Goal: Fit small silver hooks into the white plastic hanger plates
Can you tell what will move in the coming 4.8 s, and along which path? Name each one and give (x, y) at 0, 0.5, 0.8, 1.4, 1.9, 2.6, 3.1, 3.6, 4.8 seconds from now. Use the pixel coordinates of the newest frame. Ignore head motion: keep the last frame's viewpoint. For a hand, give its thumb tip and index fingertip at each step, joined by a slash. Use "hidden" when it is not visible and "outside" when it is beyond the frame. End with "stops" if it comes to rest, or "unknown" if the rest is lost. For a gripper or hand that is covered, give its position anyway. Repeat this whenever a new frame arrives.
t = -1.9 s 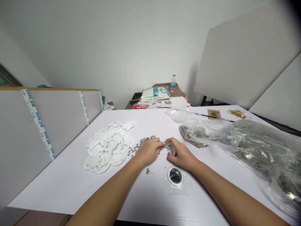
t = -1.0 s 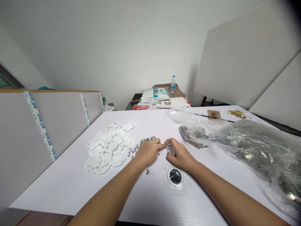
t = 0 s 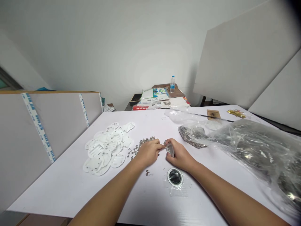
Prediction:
round white plastic hanger plate: (170, 149) (170, 150) (170, 149) (171, 149) (171, 149) (170, 150) (170, 150) (173, 145) (167, 144)
right hand: (170, 154)/(166, 146) (170, 154)/(166, 146) (170, 154)/(166, 146) (170, 154)/(167, 146) (170, 154)/(167, 146) (169, 154)/(166, 146) (169, 154)/(166, 145) (167, 144)/(170, 141) (169, 142)/(165, 146)

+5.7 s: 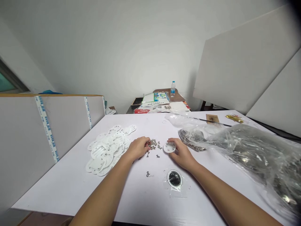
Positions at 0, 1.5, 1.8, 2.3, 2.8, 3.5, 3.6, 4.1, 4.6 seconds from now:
thin metal pick tool: hidden hidden hidden (153, 145) (155, 146) (157, 144) (157, 144) (157, 143) (159, 146)
left hand: (149, 147)/(150, 146) (145, 151)/(146, 152) (147, 148)/(147, 150) (162, 146)/(161, 146) (163, 148)/(162, 149) (160, 150)/(161, 151) stops
right hand: (172, 151)/(168, 142) (171, 151)/(167, 143) (171, 151)/(167, 143) (168, 154)/(164, 145) stops

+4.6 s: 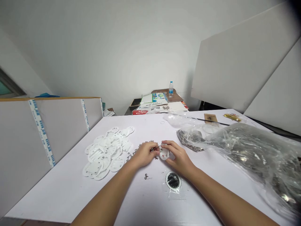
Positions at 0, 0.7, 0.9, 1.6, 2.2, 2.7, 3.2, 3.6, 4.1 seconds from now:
thin metal pick tool: (157, 148) (151, 146) (151, 146) (148, 146) (152, 147) (160, 155) (160, 153) (160, 153) hidden
right hand: (164, 156)/(161, 147) (163, 159)/(161, 149) (164, 159)/(161, 149) (163, 162)/(161, 150) (165, 156)/(163, 146) (169, 157)/(162, 145) stops

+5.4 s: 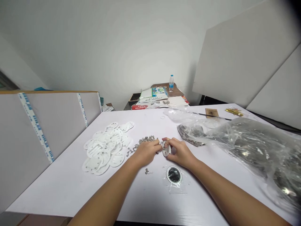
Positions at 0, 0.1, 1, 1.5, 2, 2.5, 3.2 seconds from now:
left hand: (155, 149)/(160, 151) (155, 148)/(159, 151) (156, 148)/(161, 151) (156, 149)/(161, 151) (157, 151)/(162, 151) (157, 148)/(161, 149) (162, 145)/(161, 145)
right hand: (169, 154)/(166, 149) (169, 153)/(166, 149) (169, 153)/(165, 148) (169, 154)/(164, 149) (169, 154)/(166, 150) (167, 152)/(167, 147) (167, 141)/(168, 148)

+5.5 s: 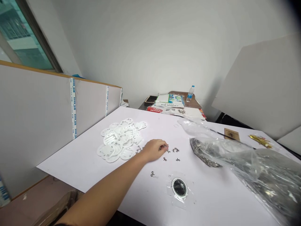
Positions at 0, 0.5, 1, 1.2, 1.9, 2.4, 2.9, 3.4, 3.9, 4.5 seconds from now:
round white plastic hanger plate: hidden hidden hidden hidden (158, 134) (178, 146) (182, 142) (180, 144) (186, 142) (187, 142)
left hand: (167, 148)/(168, 149) (152, 138)/(151, 134) (140, 136)/(141, 134) (139, 135)/(140, 134) (156, 131)/(158, 130) (164, 140)/(166, 142) (167, 156)/(167, 154) (165, 156)/(166, 158) (177, 155)/(181, 153) (174, 149)/(176, 149)

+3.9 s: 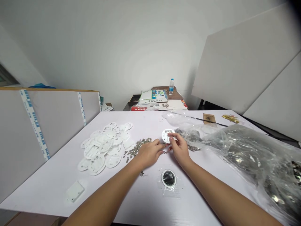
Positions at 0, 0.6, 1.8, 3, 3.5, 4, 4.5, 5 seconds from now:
round white plastic hanger plate: (168, 136) (170, 135) (165, 141) (158, 145) (160, 143) (161, 147) (162, 151) (162, 151)
thin metal pick tool: hidden hidden hidden hidden hidden (149, 138) (152, 146) (155, 148)
left hand: (162, 150)/(166, 146) (160, 145)/(162, 144) (157, 141)/(156, 141) (154, 140)/(153, 140) (157, 142)/(154, 142) (151, 140)/(154, 142) (151, 148)/(153, 150) (151, 149)/(156, 151)
right hand: (171, 137)/(169, 135) (172, 136)/(169, 134) (164, 141)/(170, 137) (161, 147)/(160, 142) (160, 149)/(160, 134) (159, 153)/(158, 138) (160, 157)/(157, 145) (160, 157)/(158, 147)

